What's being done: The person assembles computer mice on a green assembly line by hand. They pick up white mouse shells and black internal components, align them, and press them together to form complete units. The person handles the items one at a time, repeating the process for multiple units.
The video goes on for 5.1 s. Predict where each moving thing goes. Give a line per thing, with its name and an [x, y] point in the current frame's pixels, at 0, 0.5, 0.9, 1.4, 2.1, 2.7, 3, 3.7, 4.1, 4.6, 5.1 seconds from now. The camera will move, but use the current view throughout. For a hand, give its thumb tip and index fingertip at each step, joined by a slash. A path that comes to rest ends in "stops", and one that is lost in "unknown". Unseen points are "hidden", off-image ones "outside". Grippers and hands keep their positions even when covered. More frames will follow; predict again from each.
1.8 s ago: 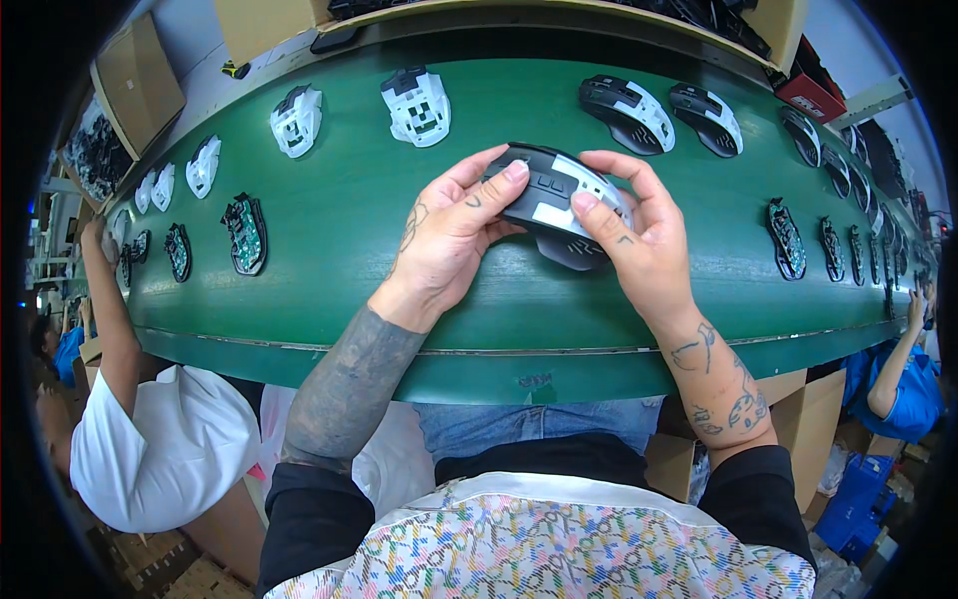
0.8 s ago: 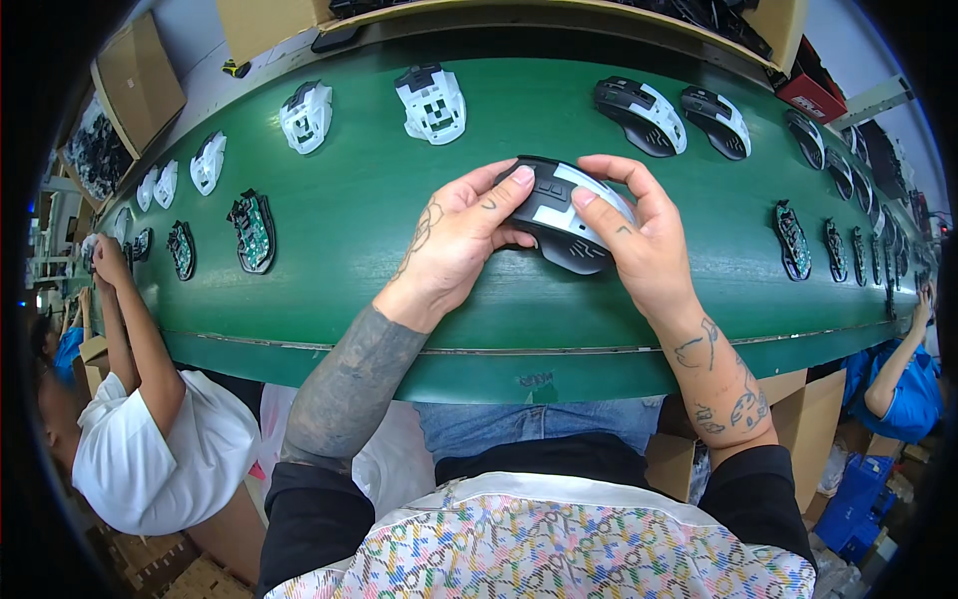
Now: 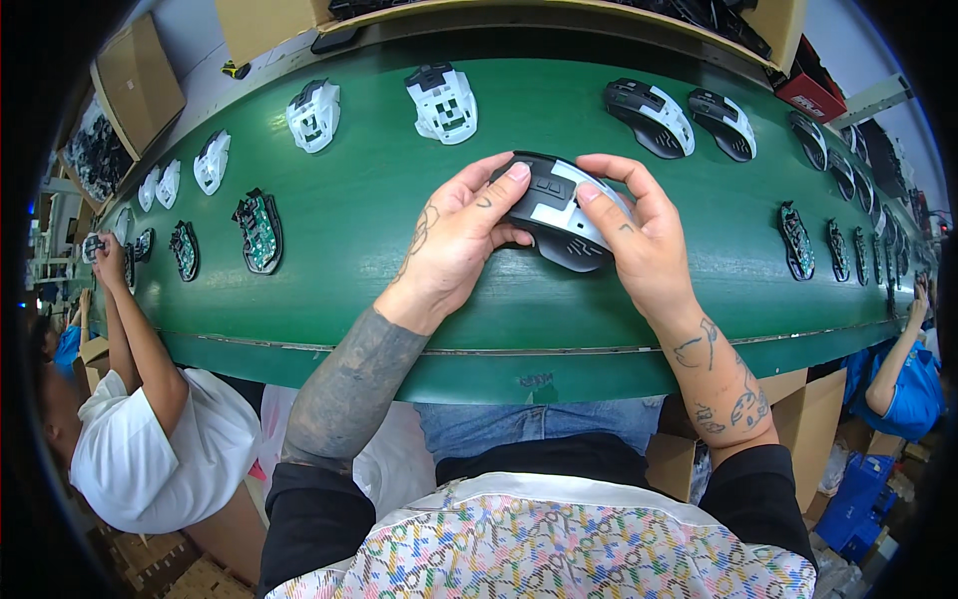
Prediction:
black and white mouse top shell: [563, 208] [541, 211] [528, 214] [521, 208] [513, 206] [503, 204] [498, 205] [490, 204] [481, 204] [474, 204] [466, 204]
left hand: [518, 166]/[527, 161] [510, 172]/[506, 156] [500, 169]/[498, 158] [491, 161]/[495, 150] [483, 165]/[490, 149] [473, 165]/[481, 150] [470, 166]/[475, 149] [464, 172]/[465, 151] [454, 173]/[458, 146] [449, 176]/[454, 150] [431, 171]/[449, 149]
right hand: [583, 191]/[580, 171] [539, 245]/[546, 177] [529, 252]/[535, 190] [523, 243]/[535, 181] [514, 239]/[528, 180] [505, 238]/[523, 182] [497, 242]/[527, 173] [491, 242]/[508, 185] [478, 243]/[510, 170] [476, 242]/[493, 182] [469, 244]/[486, 186]

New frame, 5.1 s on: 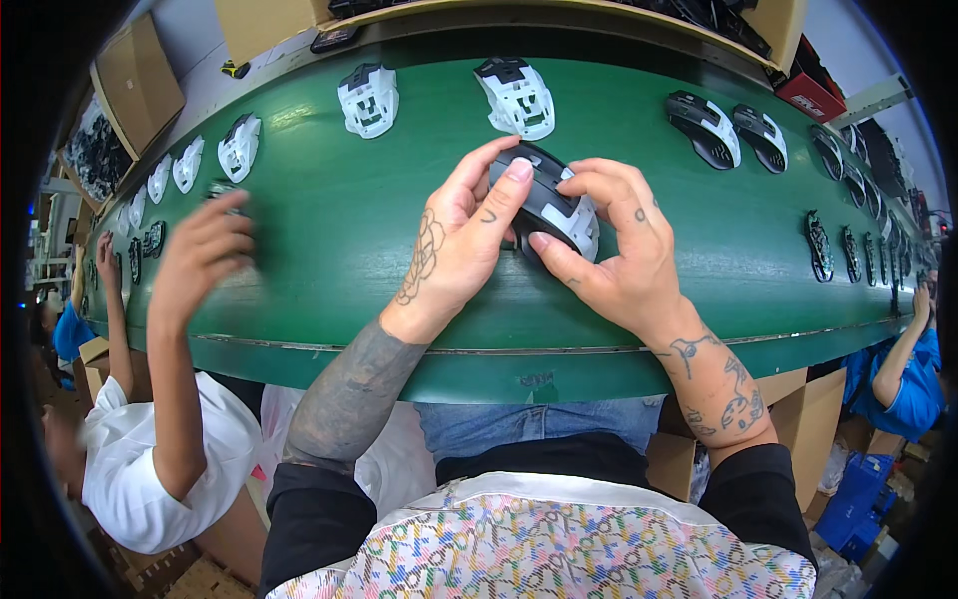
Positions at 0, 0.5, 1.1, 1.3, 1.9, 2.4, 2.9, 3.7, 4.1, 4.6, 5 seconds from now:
black and white mouse top shell: [545, 202] [541, 199] [481, 357] [489, 358] [493, 349] stops
white mouse shell with black tip: [515, 97] [515, 97] [515, 97] [515, 97] [494, 103] [397, 131] [408, 135] [451, 162] [435, 148] [435, 169] [428, 154]
small black side button piece: hidden hidden hidden hidden hidden hidden hidden [477, 164] [472, 156] [462, 169] [440, 151]
left hand: [519, 166]/[524, 146] [502, 156]/[521, 142] [393, 120]/[447, 127] [408, 122]/[455, 133] [436, 127]/[442, 127] [376, 122]/[419, 111] [391, 116]/[423, 114] [442, 141]/[450, 125] [470, 192]/[429, 111] [457, 196]/[450, 141] [443, 171]/[439, 128]
right hand: [549, 242]/[574, 186] [541, 241]/[582, 160] [515, 386]/[457, 343] [503, 369]/[470, 316] [498, 115]/[529, 93] [430, 143]/[435, 119] outside [485, 174]/[473, 138] [477, 167]/[477, 130] [471, 164]/[467, 137] [551, 55]/[559, 44]

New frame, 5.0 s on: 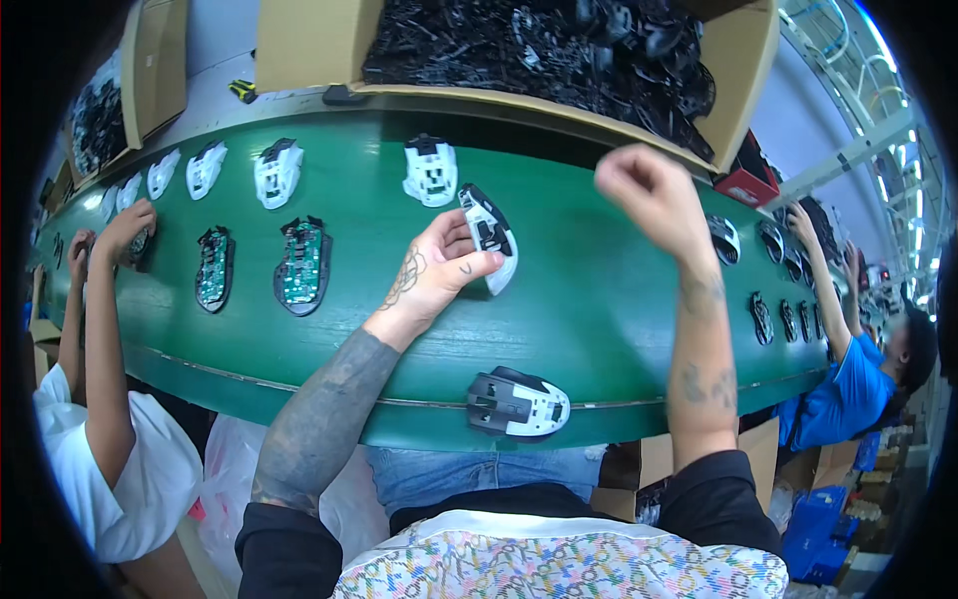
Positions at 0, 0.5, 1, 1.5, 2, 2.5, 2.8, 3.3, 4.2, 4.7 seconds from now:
black and white mouse top shell: [518, 404] [486, 431] [474, 426] [474, 426] [474, 426] [474, 426] [474, 426] [474, 426] [490, 292] [464, 276]
white mouse shell with black tip: [489, 238] [486, 246] [475, 238] [477, 234] [491, 256] [478, 250] [463, 248] [465, 253] [594, 225] [594, 225]
small black side button piece: [489, 235] [488, 240] [469, 224] [479, 216] [505, 246] hidden hidden hidden hidden hidden
curved black mouse side panel: hidden hidden hidden [550, 250] [526, 262] [494, 252] [470, 248] [469, 255] [584, 232] [584, 232]
black center button insert: hidden hidden hidden hidden hidden hidden hidden hidden [499, 278] [466, 269]
left hand: [497, 255]/[486, 213] [482, 239]/[484, 225] [468, 227]/[476, 217] [454, 208]/[476, 219] [494, 244]/[472, 210] [482, 258]/[458, 209] [471, 262]/[456, 218] [442, 215]/[462, 223] [389, 213]/[432, 202] [481, 310]/[442, 199]
right hand: [598, 180]/[601, 169] [497, 468]/[464, 422] [628, 95]/[638, 86] [547, 242]/[536, 216] [527, 270]/[524, 227] [496, 271]/[511, 241] [490, 279]/[488, 248] [479, 287]/[477, 247] [512, 250]/[473, 248] [520, 232]/[466, 245]

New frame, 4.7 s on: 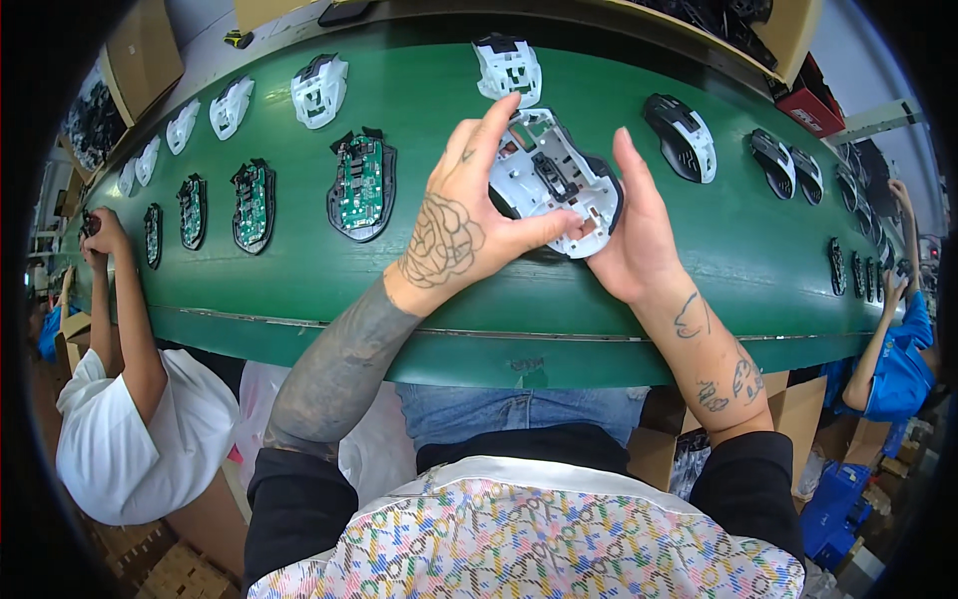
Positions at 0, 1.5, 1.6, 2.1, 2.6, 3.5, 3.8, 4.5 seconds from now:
black and white mouse top shell: [555, 183] [529, 175] [527, 179] [505, 181] [508, 171] [492, 183] [496, 178] [475, 177]
black center button insert: [551, 175] hidden hidden hidden hidden [511, 174] [512, 170] [493, 174]
left hand: [571, 223]/[520, 95] [512, 190]/[513, 167] [512, 201]/[516, 171] [513, 204]/[525, 155] [506, 188]/[521, 158] [481, 171]/[481, 169] [485, 196]/[479, 170] [472, 188]/[460, 173]
right hand: [613, 135]/[547, 149] [505, 224]/[539, 117] [497, 231]/[542, 115] [486, 216]/[518, 149] [496, 187]/[517, 149] [556, 138]/[474, 155] [559, 133]/[472, 149] [541, 134]/[460, 152]

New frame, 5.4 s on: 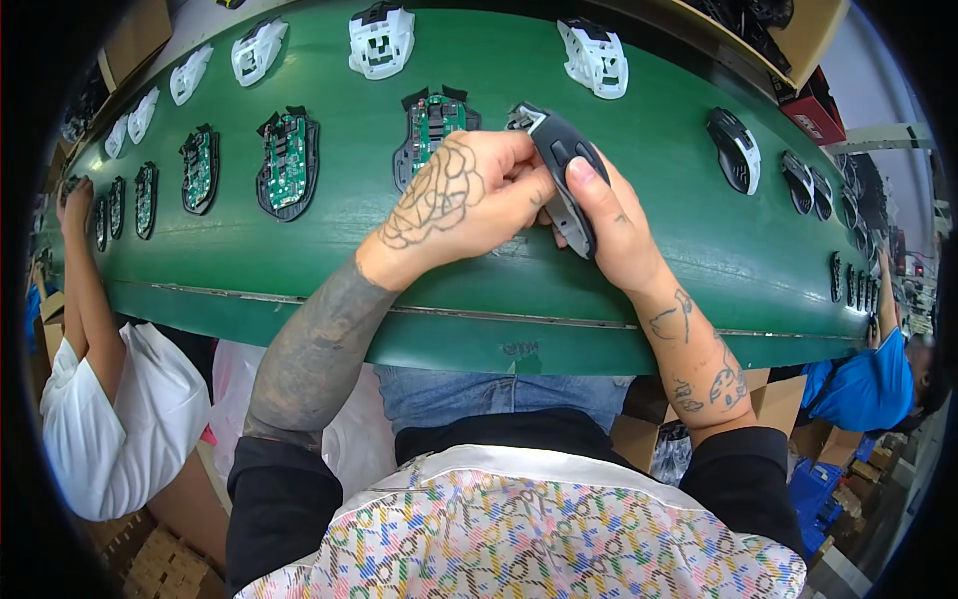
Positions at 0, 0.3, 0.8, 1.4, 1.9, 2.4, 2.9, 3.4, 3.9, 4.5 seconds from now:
black and white mouse top shell: [560, 177] [564, 174] [660, 130] [629, 135] [586, 151] [530, 154] [526, 142] [773, 260] [832, 262] [832, 262]
black center button insert: hidden hidden [568, 140] [564, 163] [565, 180] [522, 142] [577, 140] [689, 177] [748, 206] hidden
left hand: [557, 175]/[550, 184] [561, 166]/[556, 187] [549, 147]/[560, 159] [543, 177]/[560, 160] [537, 188]/[552, 163] [508, 153]/[513, 155] [511, 178]/[525, 110] [504, 180]/[495, 89] [494, 187]/[499, 134] [485, 191]/[493, 151]
right hand: [573, 161]/[537, 161] [580, 144]/[543, 170] [705, 106]/[618, 92] [683, 110]/[586, 99] [634, 116]/[546, 124] [552, 168]/[588, 93] [592, 153]/[570, 132] [783, 286]/[774, 279] [749, 215]/[745, 199] [756, 98]/[758, 89]

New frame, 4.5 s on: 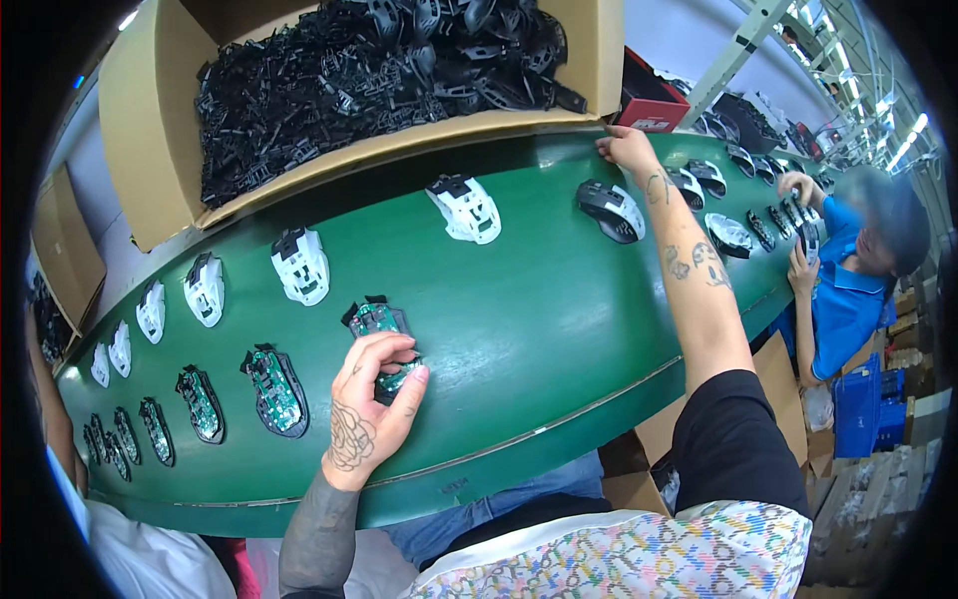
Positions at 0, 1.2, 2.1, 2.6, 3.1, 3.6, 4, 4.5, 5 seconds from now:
white mouse shell with black tip: [464, 208] [370, 346] [369, 328] [356, 333] [362, 363] [322, 370] [321, 375] [324, 382] [324, 370]
small black side button piece: hidden hidden hidden [403, 207] [390, 353] [344, 357] [344, 361] [327, 371] [316, 373]
left hand: [417, 373]/[408, 343] [368, 370]/[349, 319] [355, 358]/[338, 311] [344, 356]/[323, 314] [330, 362]/[326, 316] [342, 378]/[278, 327] [343, 386]/[273, 331] [344, 397]/[285, 327] [328, 394]/[312, 325]
right hand: [602, 141]/[601, 128] [404, 314]/[400, 281] [444, 93]/[442, 77] [417, 209]/[403, 203] [393, 350]/[378, 321] [349, 357]/[343, 341] [341, 364]/[344, 348] [334, 384]/[348, 362] [365, 340]/[368, 334]

